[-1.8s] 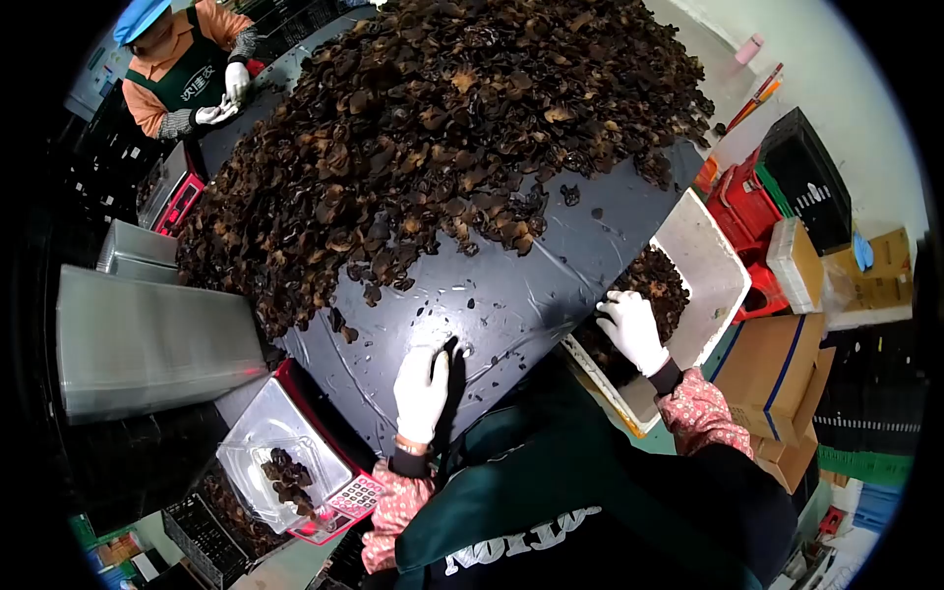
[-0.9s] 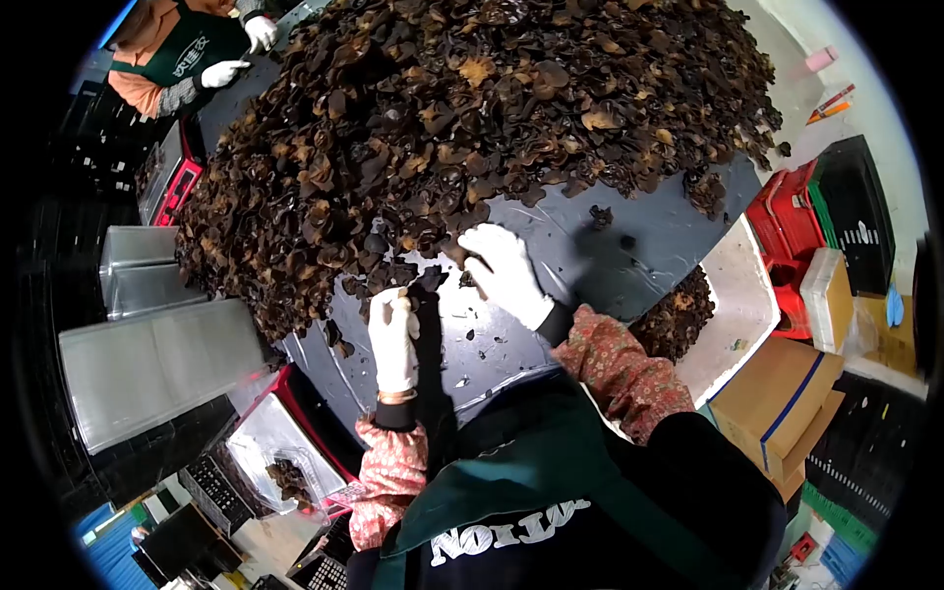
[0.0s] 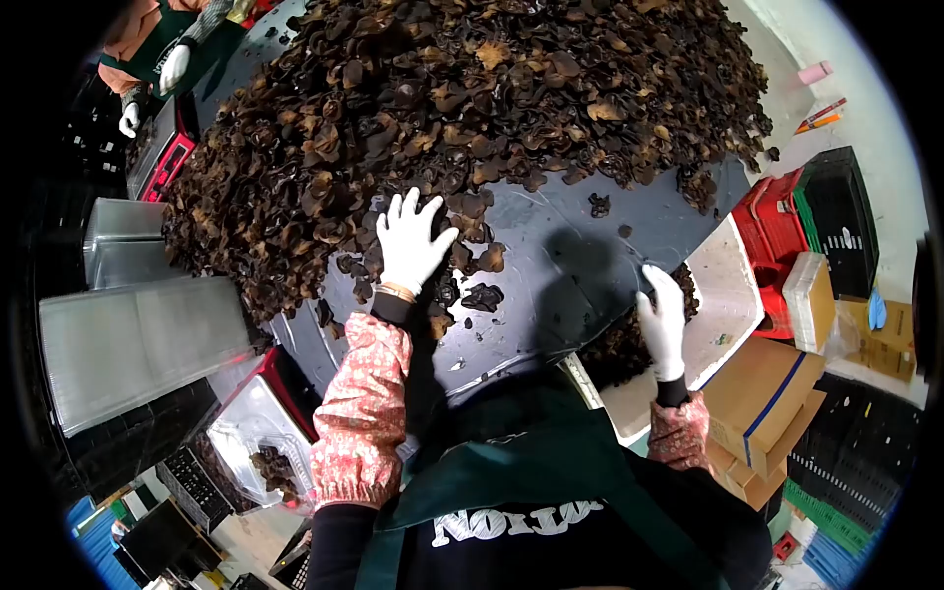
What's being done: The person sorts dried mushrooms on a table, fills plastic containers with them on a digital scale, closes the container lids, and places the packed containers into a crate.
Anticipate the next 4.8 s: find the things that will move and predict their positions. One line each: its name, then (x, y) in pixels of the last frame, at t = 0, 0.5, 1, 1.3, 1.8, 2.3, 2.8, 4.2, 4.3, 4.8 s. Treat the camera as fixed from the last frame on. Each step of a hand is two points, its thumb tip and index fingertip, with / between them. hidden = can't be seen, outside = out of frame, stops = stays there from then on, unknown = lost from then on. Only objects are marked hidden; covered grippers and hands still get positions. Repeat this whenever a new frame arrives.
handful of dried mushrooms: hidden hidden hidden hidden (391, 354) (391, 354) (393, 326) (254, 502) (262, 518) (253, 509)
left hand: (447, 226)/(433, 199) (404, 352)/(394, 327) (341, 366)/(332, 361) (353, 359)/(337, 345) (352, 361)/(352, 349) (365, 378)/(370, 378) (408, 355)/(376, 329) (279, 496)/(251, 501) (282, 501)/(249, 509) (284, 504)/(250, 501)
right hand: (638, 294)/(643, 271) (447, 196)/(443, 155) (429, 271)/(419, 255) (392, 277)/(391, 268) (434, 314)/(428, 313) (480, 307)/(486, 274) (430, 300)/(407, 236) (243, 499)/(238, 488) (264, 505)/(253, 500) (266, 475)/(238, 469)

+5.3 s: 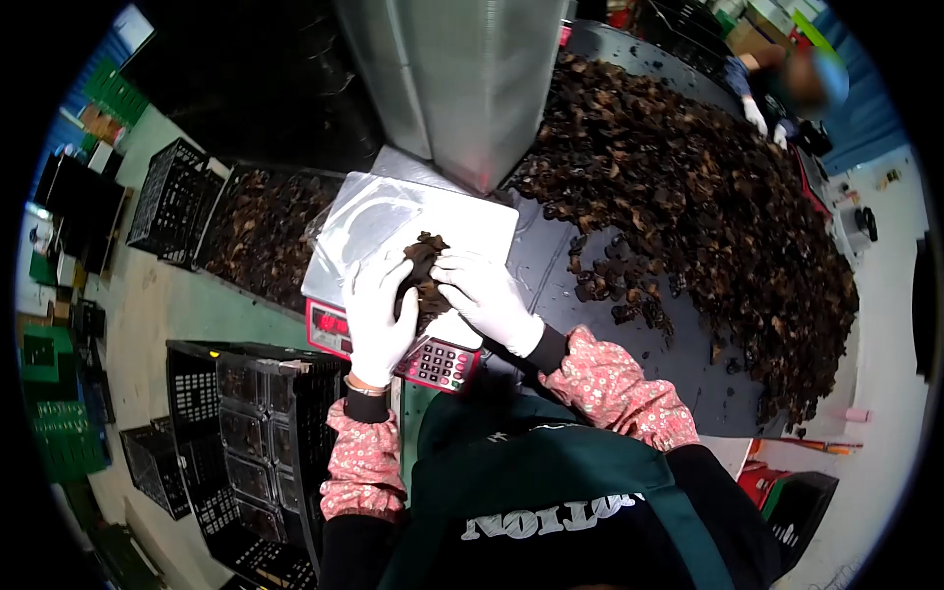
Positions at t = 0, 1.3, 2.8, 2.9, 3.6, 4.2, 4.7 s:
clear plastic clamshell container: (398, 258) (395, 262) (395, 262) (394, 261) (439, 281) (363, 346) (266, 546)
left hand: (412, 293)/(409, 264) (576, 353)/(577, 339) (399, 366)/(395, 350) (390, 349)/(369, 326) (395, 344)/(386, 315) (327, 439)/(309, 408) (253, 562)/(247, 553)
right hand: (444, 291)/(436, 274) (645, 341)/(643, 330) (497, 222)/(492, 201) (421, 191)/(429, 172) (500, 275)/(512, 294) (442, 372)/(438, 379) (398, 478)/(379, 464)

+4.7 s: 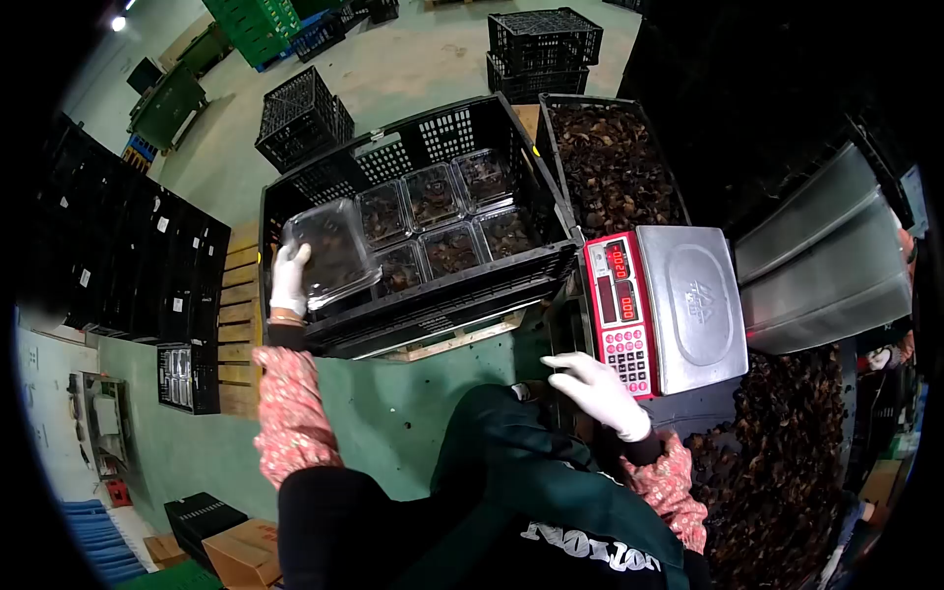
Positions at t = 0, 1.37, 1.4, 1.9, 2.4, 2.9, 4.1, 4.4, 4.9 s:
clear plastic clamshell container: hidden hidden hidden (858, 176) (682, 298) stops
left hand: (311, 241)/(315, 231) (903, 267)/(902, 259) (902, 263)/(900, 256) (875, 280)/(878, 266) (678, 369)/(694, 359) (762, 439)/(793, 410) (701, 456)/(711, 456) (698, 473)/(723, 456) (680, 455)/(706, 436)
right hand: (556, 381)/(552, 358) (619, 540)/(628, 530) (620, 541)/(629, 531) (638, 542)/(653, 531) (699, 529)/(708, 522) (771, 471)/(806, 467) (701, 538)/(732, 541) (709, 483)/(730, 477) (694, 531)/(711, 528)

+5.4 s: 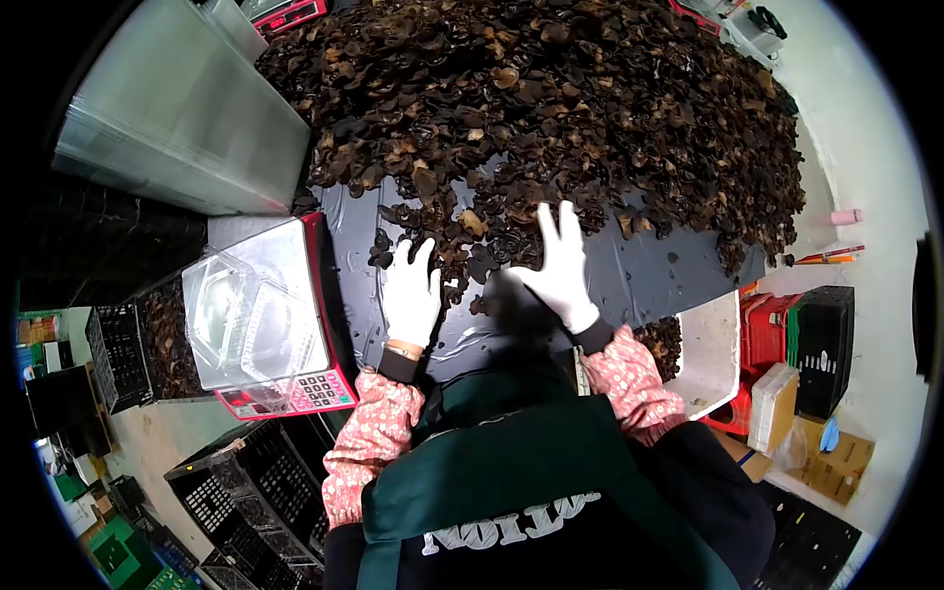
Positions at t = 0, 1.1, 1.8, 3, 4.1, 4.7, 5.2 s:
light brown mushroom piece: (472, 223) (515, 209) hidden hidden hidden hidden hidden
small bunch of dried mushrooms: hidden hidden hidden hidden (412, 311) (421, 300) (431, 305)
left hand: (435, 271)/(426, 239) (440, 252)/(428, 231) (453, 262)/(442, 235) (258, 376)/(222, 353) (381, 340)/(359, 307) (412, 295)/(398, 278) (434, 316)/(418, 301)
right hand: (511, 268)/(545, 204) (530, 205)/(525, 200) (667, 320)/(679, 293) (453, 213)/(454, 202) (515, 287)/(520, 252) (448, 297)/(429, 255) (452, 306)/(430, 257)

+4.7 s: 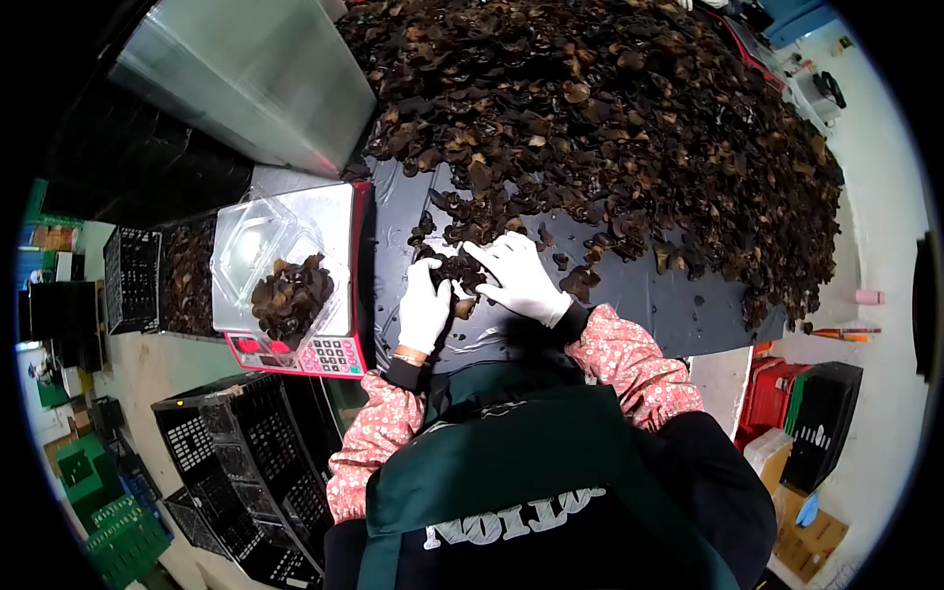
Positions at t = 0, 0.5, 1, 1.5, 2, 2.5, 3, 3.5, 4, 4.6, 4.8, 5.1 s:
small bunch of dried mushrooms: (454, 289) (462, 296) (328, 326) (272, 303) hidden hidden hidden hidden hidden hidden hidden hidden
clump of dark dried mushrooms: hidden (479, 277) (441, 284) (337, 220) (224, 254) (227, 215) (529, 276) (575, 288) (488, 284) (470, 271) stops
left hand: (445, 282)/(435, 263) (462, 308)/(450, 289) (338, 322)/(322, 314) (287, 309)/(235, 282) (260, 333)/(237, 292) (266, 315)/(236, 290) (319, 293)/(262, 262) (414, 290)/(415, 272) (442, 270)/(414, 245) (440, 272)/(431, 261) (449, 274)/(428, 249) (450, 309)/(440, 283)
right hand: (481, 292)/(471, 247) (482, 301)/(473, 249) (464, 291)/(448, 265) (358, 222)/(360, 197) (251, 260)/(245, 241) (272, 213)/(274, 196) (534, 276)/(532, 262) (561, 294)/(573, 281) (495, 291)/(501, 260) (496, 271)/(498, 241) (501, 272)/(497, 228) (535, 255)/(528, 210)

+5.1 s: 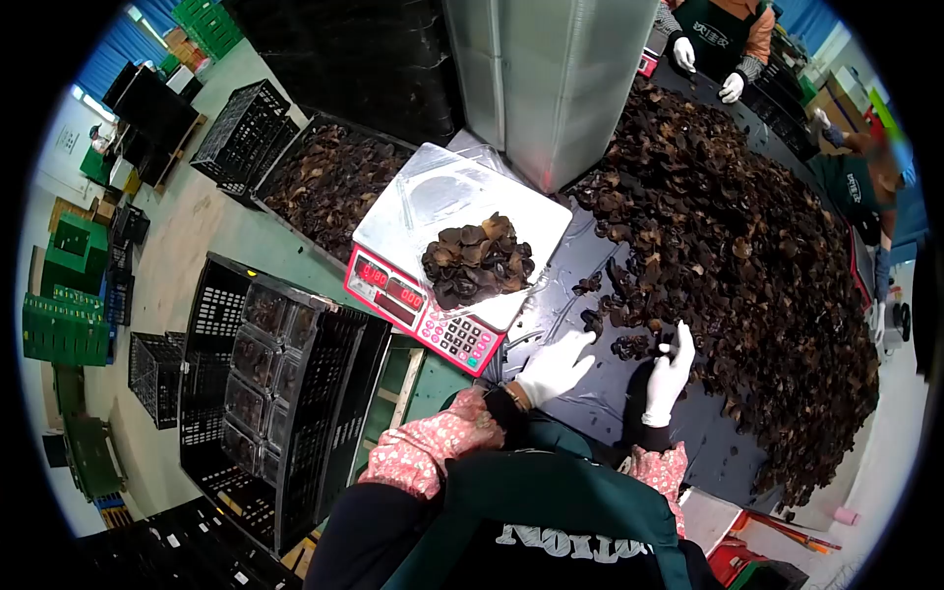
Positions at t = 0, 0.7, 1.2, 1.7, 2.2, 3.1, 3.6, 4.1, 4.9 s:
clear plastic clamshell container: (463, 240) (463, 240) (472, 241) (483, 265) (480, 265) (484, 262) (274, 395) (258, 313) hidden
left hand: (591, 360)/(590, 336) (428, 336)/(436, 319) (437, 299)/(425, 275) (434, 307)/(431, 281) (432, 300)/(426, 273) (448, 366)/(456, 347) (264, 430)/(267, 418) (238, 321)/(244, 326) outside
right hand: (664, 355)/(681, 320) (621, 287)/(627, 270) (510, 160)/(510, 150) (552, 277)/(552, 285) (546, 293)/(538, 303) (507, 213)/(504, 200) (476, 354)/(469, 352) (521, 320)/(511, 324) (633, 433)/(636, 426)

